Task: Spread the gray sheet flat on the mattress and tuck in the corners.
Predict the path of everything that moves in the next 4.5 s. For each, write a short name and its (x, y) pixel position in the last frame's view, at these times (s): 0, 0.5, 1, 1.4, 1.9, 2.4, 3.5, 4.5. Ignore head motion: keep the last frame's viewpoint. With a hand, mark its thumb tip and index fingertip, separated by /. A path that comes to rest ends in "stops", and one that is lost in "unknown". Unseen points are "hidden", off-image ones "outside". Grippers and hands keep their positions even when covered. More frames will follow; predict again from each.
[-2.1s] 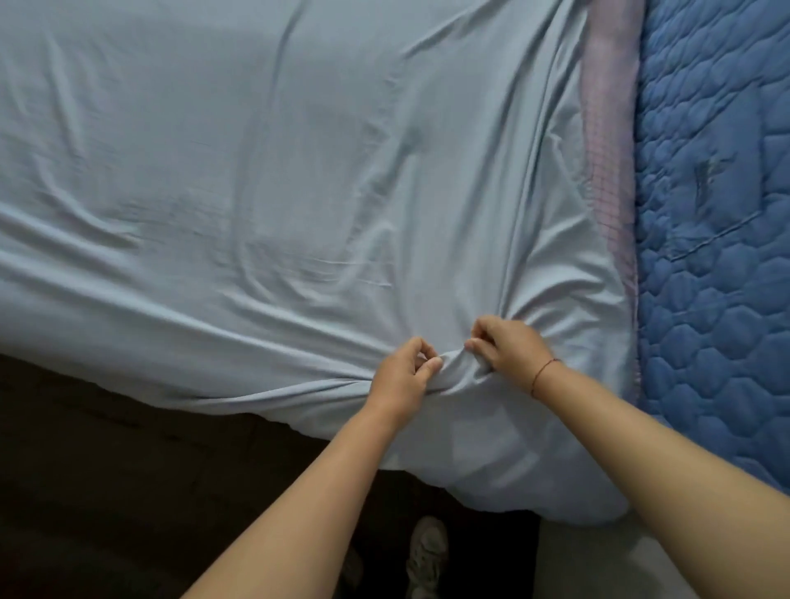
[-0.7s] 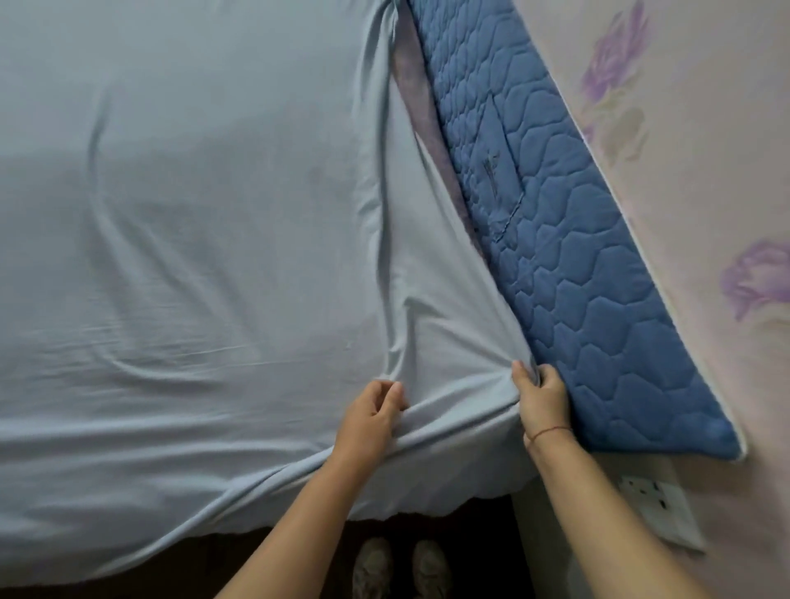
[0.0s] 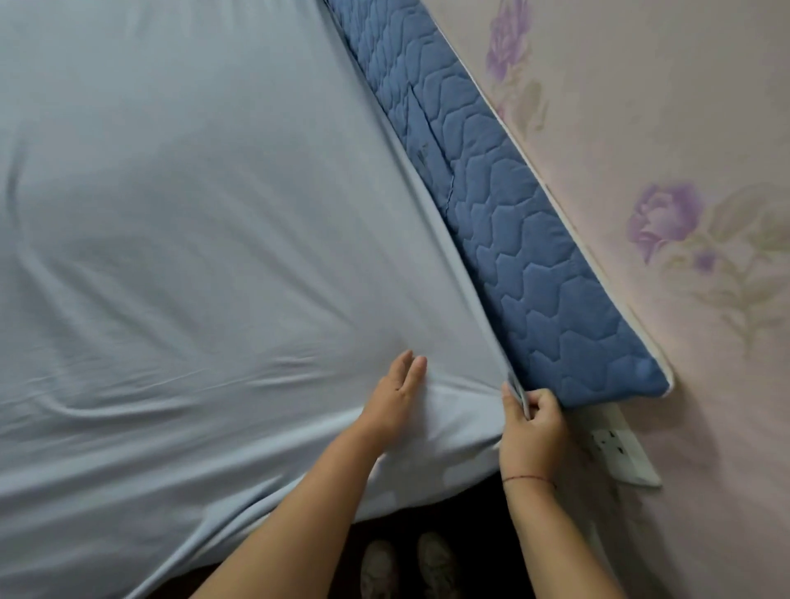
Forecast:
gray bed sheet: (216, 266) (265, 299) (271, 291) (255, 229) (219, 182) (196, 146) (196, 45) (255, 88)
left hand: (425, 358)/(412, 349) (480, 372)/(469, 356) (456, 353)/(460, 358) (314, 287)/(295, 267) (302, 247)/(279, 224) (302, 256)/(281, 234) (268, 87)/(244, 74) (265, 89)/(245, 73)
right hand: (506, 383)/(515, 404) (525, 435)/(537, 460) (517, 427)/(518, 425) (414, 325)/(440, 300) (412, 279)/(444, 276) (336, 168)/(359, 150) (372, 167)/(394, 180) (306, 79)/(324, 69)

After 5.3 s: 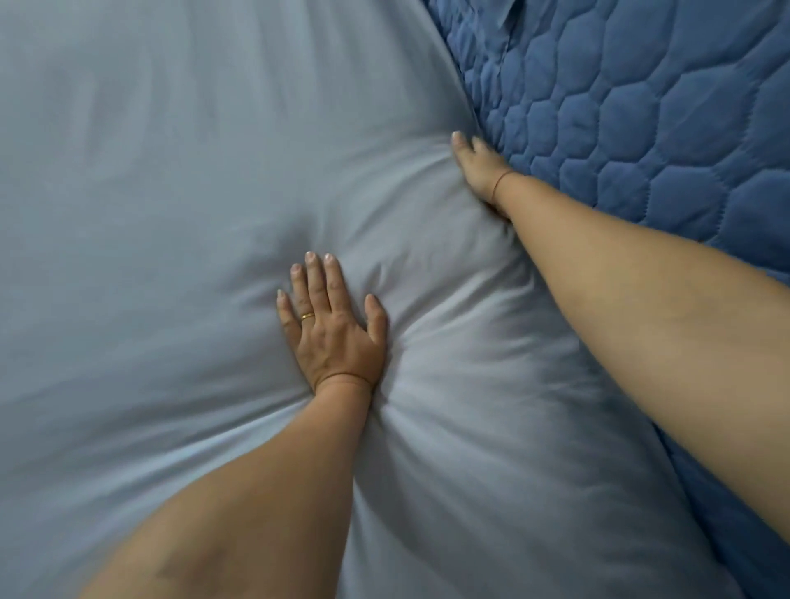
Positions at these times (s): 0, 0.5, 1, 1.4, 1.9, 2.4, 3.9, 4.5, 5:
gray bed sheet: (259, 259) (240, 249) (265, 298) (257, 400) outside outside outside outside hidden
left hand: (366, 296)/(321, 260) (363, 297)/(323, 262) (367, 298)/(325, 261) (375, 346)/(329, 307) outside outside outside outside unknown
right hand: (449, 136)/(474, 140) (433, 91)/(457, 104) (499, 467)/(540, 409) (501, 458)/(534, 405) outside outside outside outside unknown

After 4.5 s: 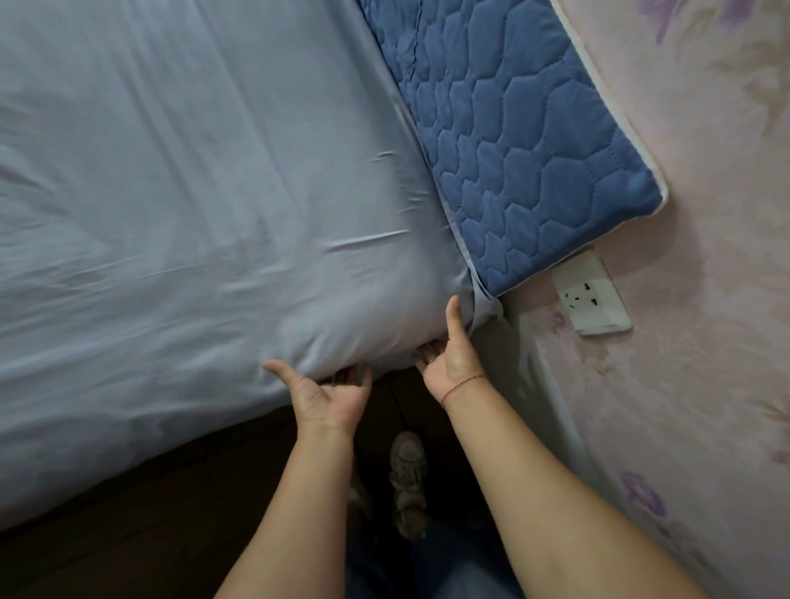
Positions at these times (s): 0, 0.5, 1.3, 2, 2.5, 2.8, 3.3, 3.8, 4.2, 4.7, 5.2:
gray bed sheet: (204, 210) (201, 184) (185, 134) (170, 143) (167, 153) (156, 152) (121, 158) (54, 131) (100, 167) (154, 214) (49, 221)
left hand: (268, 344)/(328, 336) (218, 308)/(279, 284) (125, 242)/(230, 235) (134, 243)/(225, 250) (156, 274)/(241, 262) (169, 263)/(252, 262) (109, 314)/(201, 307) (51, 245)/(124, 240) (197, 344)/(218, 322) (237, 377)/(250, 358) (117, 432)/(173, 427)
right hand: (449, 293)/(440, 303) (454, 283)/(454, 293) (509, 248)/(451, 252) (377, 243)/(426, 238) (420, 222)/(405, 244) (441, 216)/(444, 258) (380, 170)/(384, 190) (316, 42)/(315, 62) (425, 225)/(404, 224) (438, 279)/(425, 283) (346, 359)/(349, 388)

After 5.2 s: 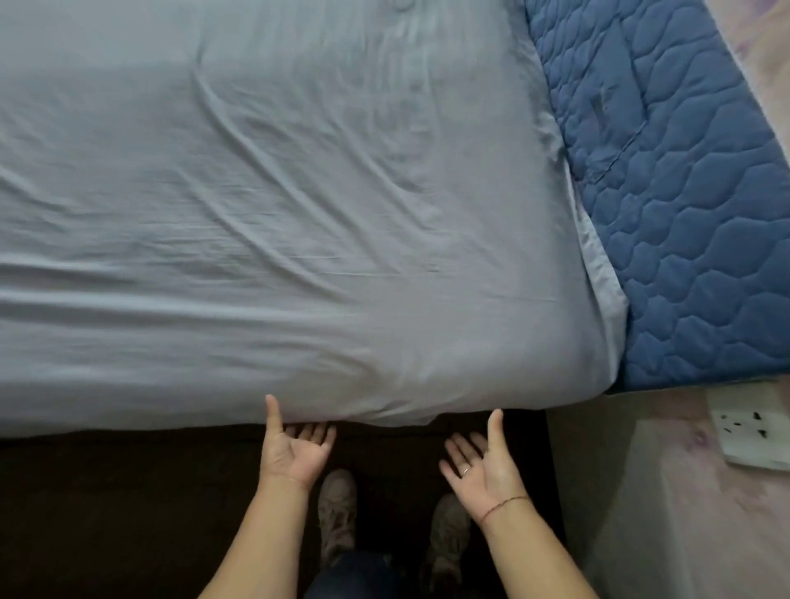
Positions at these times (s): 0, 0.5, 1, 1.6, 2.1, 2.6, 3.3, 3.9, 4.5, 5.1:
gray bed sheet: (296, 216) (217, 218) (202, 206) (214, 240) (195, 230) (131, 227) outside outside outside (206, 159)
left hand: (280, 390)/(305, 402) (100, 362)/(162, 360) (48, 340)/(129, 316) (116, 377)/(144, 365) (121, 384)/(149, 384) outside/(55, 436) outside outside outside (149, 196)/(126, 170)
right hand: (495, 399)/(462, 426) (383, 340)/(381, 355) (393, 327)/(391, 317) (400, 364)/(397, 359) (374, 366)/(381, 380) (228, 398)/(246, 432) outside/(78, 406) (15, 403)/(21, 420) outside/(10, 391) (208, 209)/(244, 184)

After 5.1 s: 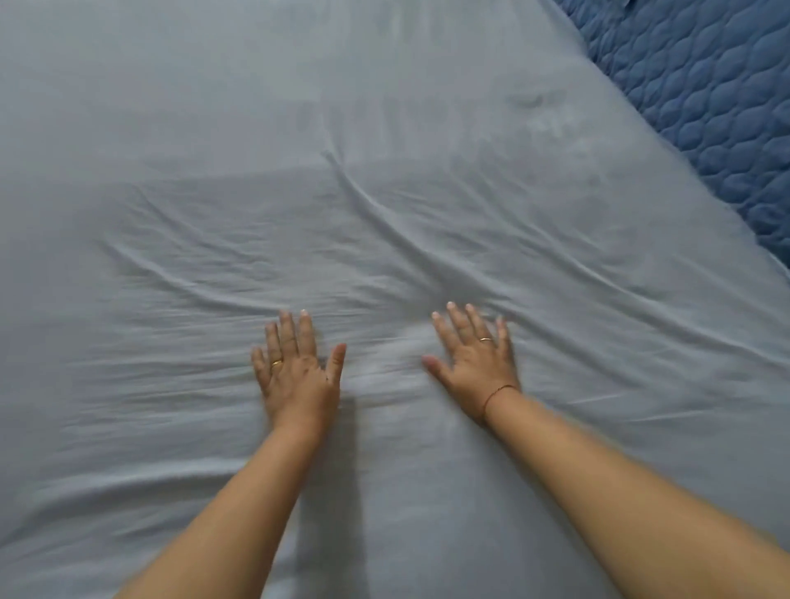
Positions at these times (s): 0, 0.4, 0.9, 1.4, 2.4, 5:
gray bed sheet: (346, 272) (397, 237) (375, 209) (411, 205) (467, 256) (214, 344)
left hand: (337, 341)/(297, 308) (417, 276)/(376, 258) (410, 280)/(371, 273) (414, 277)/(373, 268) (465, 335)/(416, 328) unknown
right hand: (428, 352)/(440, 307) (556, 260)/(586, 252) (408, 203)/(415, 174) (739, 240)/(760, 276) outside unknown

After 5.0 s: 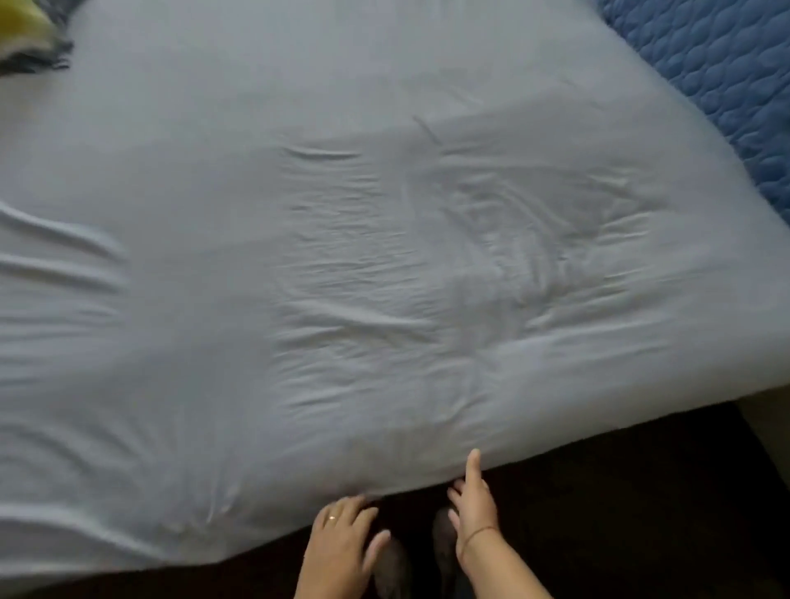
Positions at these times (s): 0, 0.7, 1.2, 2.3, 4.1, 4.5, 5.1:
gray bed sheet: (370, 247) (300, 297) (304, 295) (221, 283) hidden hidden outside

